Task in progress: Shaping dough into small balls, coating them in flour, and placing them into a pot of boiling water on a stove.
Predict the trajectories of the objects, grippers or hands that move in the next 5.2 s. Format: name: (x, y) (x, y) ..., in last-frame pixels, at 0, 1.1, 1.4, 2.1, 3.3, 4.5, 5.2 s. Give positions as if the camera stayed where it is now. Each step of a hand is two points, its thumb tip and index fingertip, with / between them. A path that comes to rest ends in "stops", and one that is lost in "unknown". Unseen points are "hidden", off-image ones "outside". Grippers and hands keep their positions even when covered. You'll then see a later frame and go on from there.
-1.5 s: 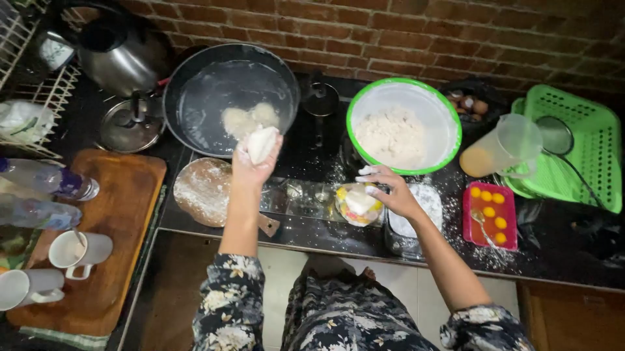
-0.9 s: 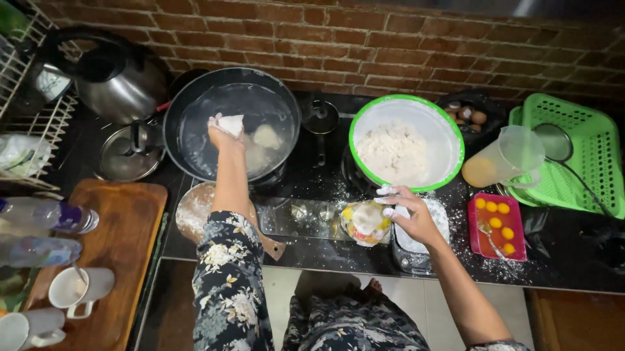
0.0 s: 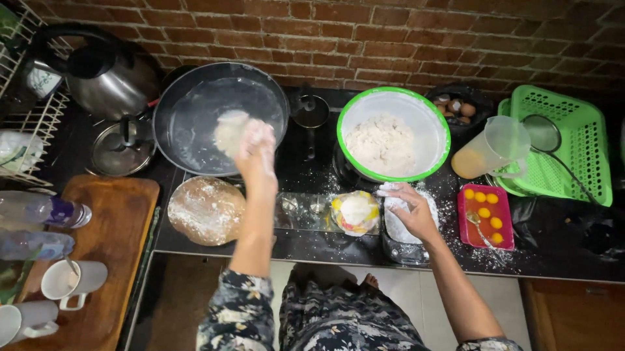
metal spoon: (479, 230) (482, 227) (481, 226) (513, 218) (477, 163) (397, 153) (397, 150)
left hand: (268, 138)/(253, 125) (359, 179)/(343, 164) (365, 177)/(344, 163) stops
right hand: (386, 206)/(385, 195) (482, 240)/(490, 232) (480, 238)/(487, 232) (510, 237)/(516, 230) (472, 178)/(473, 165) (396, 157)/(389, 150) (392, 154)/(388, 147)

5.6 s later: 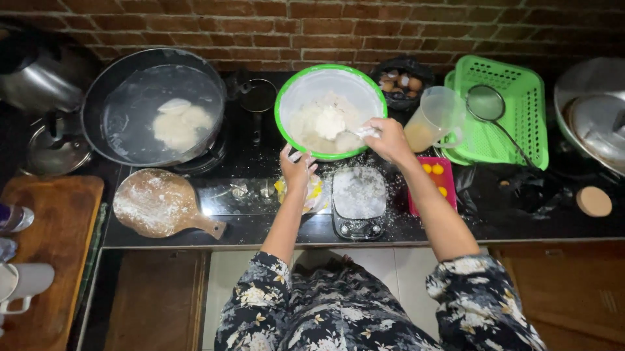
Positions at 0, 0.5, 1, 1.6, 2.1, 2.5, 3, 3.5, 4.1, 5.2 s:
metal spoon: (350, 131) (383, 192) (377, 196) (374, 194) (383, 185) (397, 179) (400, 176) (350, 131) (339, 139) (386, 196)
round floured dough ball: (330, 122) (365, 190) (367, 190) (364, 188) stops
left hand: (308, 153)/(286, 145) (333, 189)/(332, 161) (352, 216)/(362, 183) (351, 222)/(358, 188) (351, 215)/(361, 187) (345, 186)/(353, 169) (321, 175)/(315, 146) (319, 176)/(299, 145) (316, 173)/(298, 144) (323, 176)/(305, 143)
right hand: (364, 138)/(361, 129) (391, 202)/(395, 190) (384, 203)/(385, 200) (381, 205)/(384, 203) (391, 203)/(394, 196) (402, 200)/(407, 192) (404, 197)/(409, 189) (365, 138)/(364, 136) (350, 141)/(353, 137) (396, 205)/(398, 205)

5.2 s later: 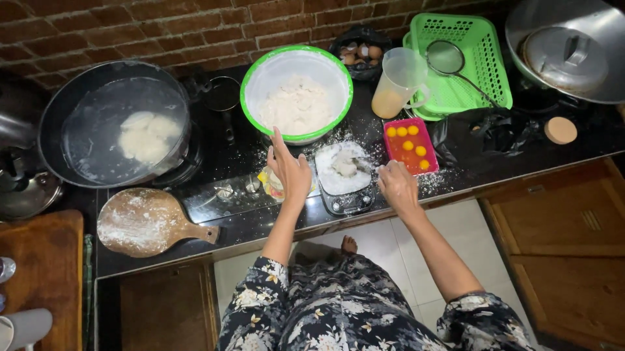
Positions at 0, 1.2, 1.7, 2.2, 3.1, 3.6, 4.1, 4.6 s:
metal spoon: (368, 167) (366, 169) (361, 171) (369, 172) (364, 173) (368, 168) (339, 97) (327, 98)
left hand: (302, 158)/(276, 129) (300, 160)/(278, 130) (301, 160)/(278, 131) (301, 161)/(279, 132) (340, 196)/(337, 170) (342, 194)/(343, 162) (304, 151)/(297, 115) (294, 160)/(280, 130)
right hand: (380, 173)/(382, 172) (380, 179)/(380, 173) (374, 177)/(376, 177) (380, 178)/(380, 174) (373, 182)/(376, 178) (382, 181)/(381, 174) (353, 111)/(351, 104) (341, 112)/(342, 105)

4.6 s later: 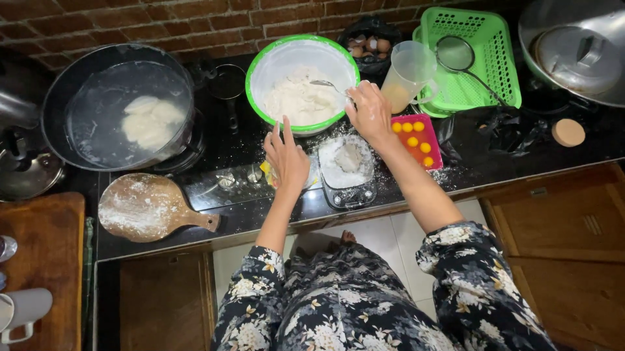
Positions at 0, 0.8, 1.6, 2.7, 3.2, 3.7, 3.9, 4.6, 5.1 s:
metal spoon: (334, 88) (335, 89) (370, 158) (376, 161) (374, 167) (366, 113) (340, 95) (333, 93) (333, 93)
left hand: (298, 150)/(285, 119) (296, 151)/(282, 122) (298, 156)/(287, 124) (333, 190)/(340, 168) (345, 197)/(350, 165) (319, 158)/(327, 117) (302, 158)/(293, 121) (268, 174)/(247, 151) (269, 176)/(245, 155)
right hand: (347, 103)/(349, 95) (350, 102)/(350, 96) (382, 164)/(386, 162) (389, 173)/(390, 165) (386, 177)/(387, 170) (385, 129)/(385, 119) (351, 103)/(352, 99) (322, 119)/(321, 107) (286, 177)/(283, 174)

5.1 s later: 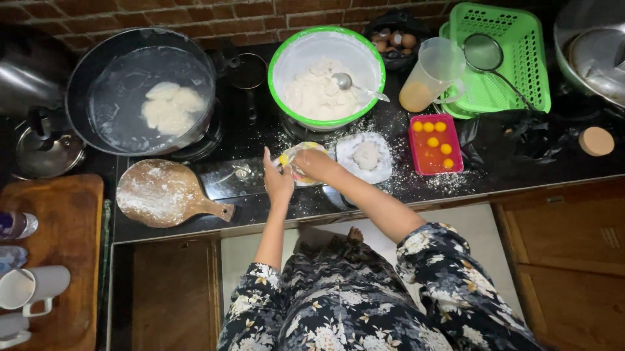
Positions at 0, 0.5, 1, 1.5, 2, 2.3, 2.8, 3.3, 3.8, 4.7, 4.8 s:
left hand: (288, 170)/(265, 147) (286, 168)/(263, 146) (285, 162)/(269, 137) (307, 157)/(299, 132) (307, 157)/(298, 132) (309, 156)/(301, 132) (309, 157)/(300, 133) (308, 156)/(300, 132) stops
right hand: (302, 171)/(300, 168) (302, 167)/(299, 164) (355, 153)/(349, 143) (359, 171)/(360, 150) (367, 162)/(362, 146) (366, 164)/(361, 144) (362, 165)/(358, 152) (369, 158)/(363, 138) (361, 162)/(359, 145) (360, 178)/(354, 154) (367, 173)/(353, 156)

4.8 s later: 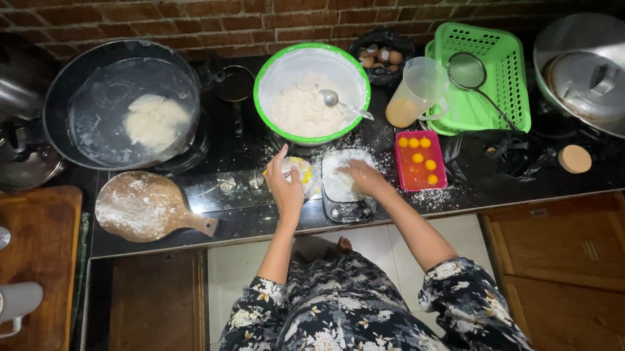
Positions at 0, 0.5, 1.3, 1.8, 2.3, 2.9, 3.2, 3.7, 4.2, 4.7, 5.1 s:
metal spoon: (345, 104) (345, 104) (345, 104) (345, 104) (345, 104) (345, 104) (341, 103) (326, 96) (327, 94) (344, 102) (344, 102)
round floured dough ball: (348, 175) (350, 172) (351, 168) (349, 169) (346, 174) (333, 182) (329, 171) (289, 154) (291, 150) (324, 157) (332, 168)
left hand: (294, 171)/(286, 147) (296, 171)/(289, 146) (333, 160)/(346, 155) (338, 160)/(350, 157) (333, 156)/(347, 156) (325, 166)/(337, 165) (320, 155)/(333, 150) (274, 139)/(287, 130) (275, 140)/(292, 125) (307, 144)/(331, 141) (319, 155)/(336, 156)
right hand: (351, 188)/(338, 170) (345, 177)/(345, 164) (377, 146)/(361, 142) (354, 156)/(354, 152) (348, 158)/(342, 158) (359, 160)/(367, 153) (347, 129)/(351, 118) (335, 112)/(325, 103) (333, 114)/(326, 104) (320, 162)/(316, 145) (327, 172)/(327, 161)

